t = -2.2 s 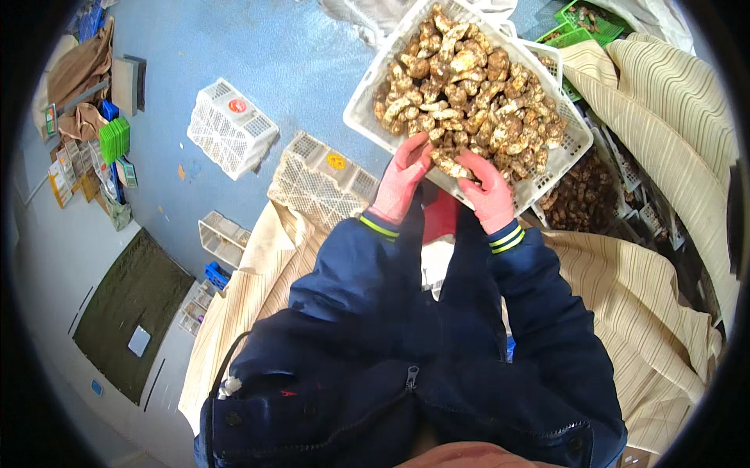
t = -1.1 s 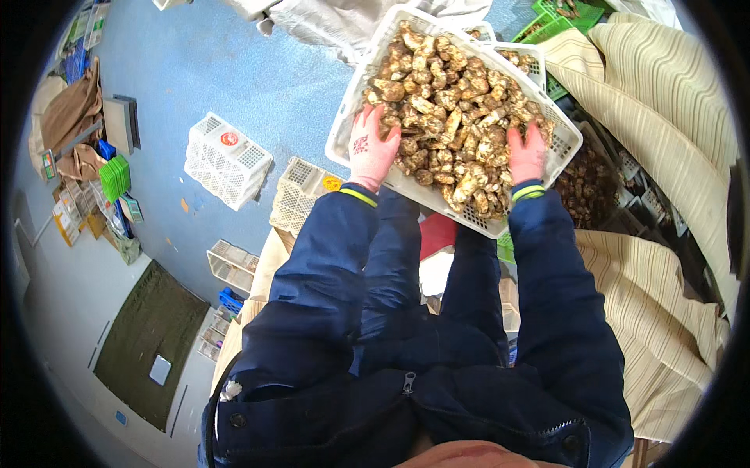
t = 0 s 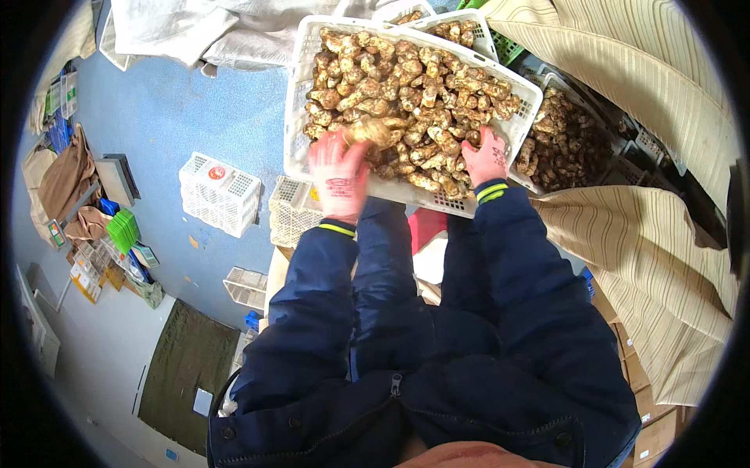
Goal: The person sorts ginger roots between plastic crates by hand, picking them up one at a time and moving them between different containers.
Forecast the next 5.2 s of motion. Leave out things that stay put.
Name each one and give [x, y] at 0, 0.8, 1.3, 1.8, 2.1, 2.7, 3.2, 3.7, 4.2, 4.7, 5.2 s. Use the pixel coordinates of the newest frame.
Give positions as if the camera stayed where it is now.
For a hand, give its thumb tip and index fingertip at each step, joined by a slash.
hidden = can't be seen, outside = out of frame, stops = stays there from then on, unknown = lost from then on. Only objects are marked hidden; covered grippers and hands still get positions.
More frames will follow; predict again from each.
white plastic crate of ginger roots: [410, 111] [410, 111] [410, 111] [410, 111] [410, 111] [409, 127] [407, 146] [411, 161] [410, 124] stops
left hand: [360, 162]/[361, 145] [421, 180]/[420, 165] [375, 172]/[378, 157] [379, 182]/[385, 167] [343, 171]/[346, 161] [268, 140]/[272, 139] [231, 192]/[239, 187] [238, 178]/[250, 178] [229, 160]/[243, 162] [219, 175]/[230, 170] [269, 131]/[278, 133]
right hand: [466, 144]/[484, 127] [443, 168]/[439, 142] [454, 147]/[459, 120] [459, 140]/[449, 112] [478, 140]/[485, 114] [557, 140]/[547, 139] [587, 169]/[575, 163] [579, 168]/[565, 168] [584, 156]/[575, 153] [600, 172]/[586, 168] [558, 134]/[546, 133]

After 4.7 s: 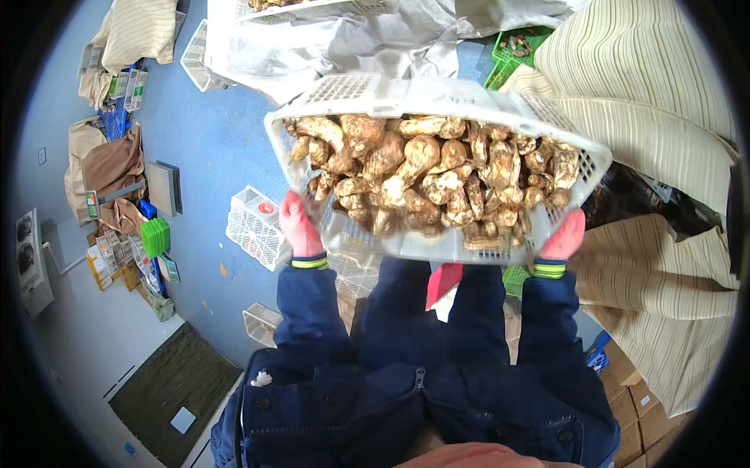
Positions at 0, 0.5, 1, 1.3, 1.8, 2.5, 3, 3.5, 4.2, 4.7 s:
white plastic crate of ginger roots: [436, 173] [438, 180] [447, 184] [449, 178] [449, 178] [449, 178] [449, 178] [449, 178] [449, 178] [426, 182]
left hand: [297, 184]/[304, 185] [332, 170]/[338, 174] [349, 182]/[350, 180] [387, 180]/[373, 158] [394, 216]/[392, 208] [386, 184]/[380, 164] [415, 253]/[416, 242] [407, 257]/[408, 252] [380, 202]/[378, 185] [339, 175]/[340, 173]
right hand: [573, 198]/[563, 199] [547, 184]/[540, 185] [533, 183]/[539, 180] [434, 168]/[440, 142] [455, 233]/[450, 211] [405, 179]/[393, 166] [397, 124]/[383, 120] [396, 124]/[398, 122] [448, 229]/[443, 217] [511, 190]/[514, 185]

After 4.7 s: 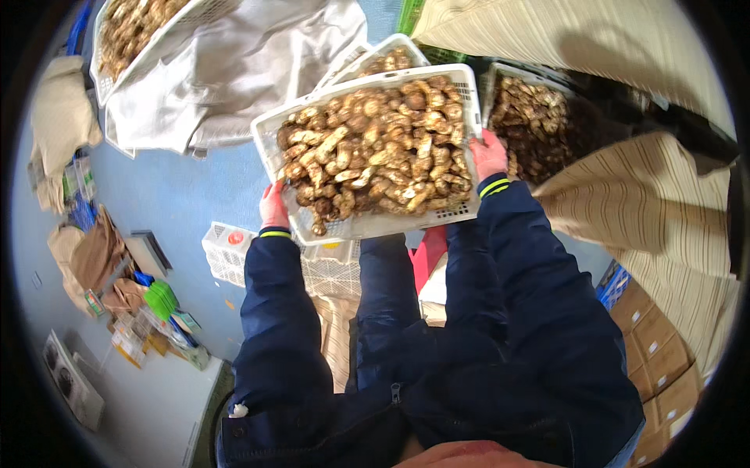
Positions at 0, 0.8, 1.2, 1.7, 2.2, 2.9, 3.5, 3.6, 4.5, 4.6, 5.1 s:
white plastic crate of ginger roots: [373, 154] [381, 135] [381, 135] [381, 135] [381, 135] [381, 135] [381, 135] [381, 135] hidden hidden hidden
white plastic crate of ginger roots: [537, 129] [537, 129] [539, 136] [541, 139] [539, 154] [567, 188] [559, 217] [534, 203] [386, 157] stops
left hand: [279, 180]/[281, 176] [476, 155]/[474, 131] [508, 124]/[484, 112] [506, 130]/[488, 119] [501, 156]/[487, 147] [510, 194]/[494, 173] [497, 286]/[481, 254] [446, 285]/[432, 253] [285, 242]/[286, 229] [283, 260]/[280, 248] [335, 261]/[309, 247]
right hand: [469, 140]/[471, 131] [546, 163]/[544, 156] [595, 178]/[599, 175] [595, 163]/[594, 163] [600, 163]/[596, 165] [641, 231]/[641, 217] [665, 245]/[662, 232] [656, 231]/[649, 216] [467, 147]/[459, 120] [449, 162]/[434, 134] [451, 177]/[444, 138]

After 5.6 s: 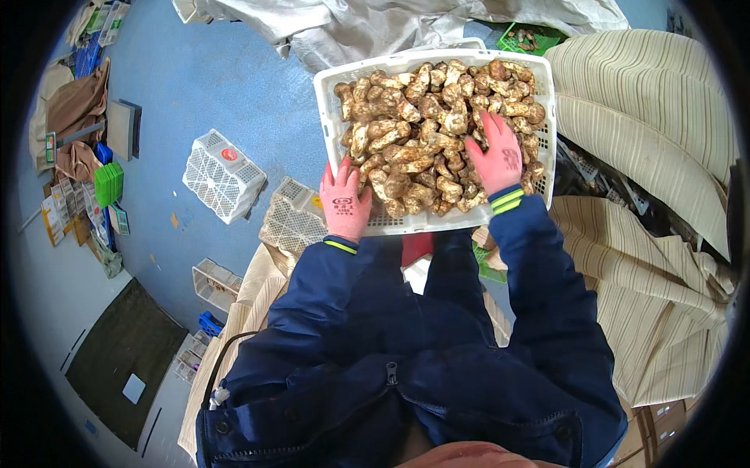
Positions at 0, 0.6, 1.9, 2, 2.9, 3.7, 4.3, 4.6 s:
thick knobby ginger root: hidden hidden [405, 163] [391, 165] [371, 192] [365, 186] [368, 160] [372, 152]
left hand: [366, 191]/[358, 171] [437, 184]/[413, 156] [415, 181]/[387, 151] [398, 179]/[373, 154] [375, 197]/[385, 183] [365, 201]/[368, 178] [369, 186]/[354, 154] [377, 186]/[356, 157]
right hand: [470, 139]/[486, 111] [526, 171]/[539, 152] [492, 96]/[492, 82] [451, 94]/[451, 73] [514, 133]/[524, 115] [457, 155]/[466, 113] [441, 151]/[441, 129] [466, 147]/[467, 127]

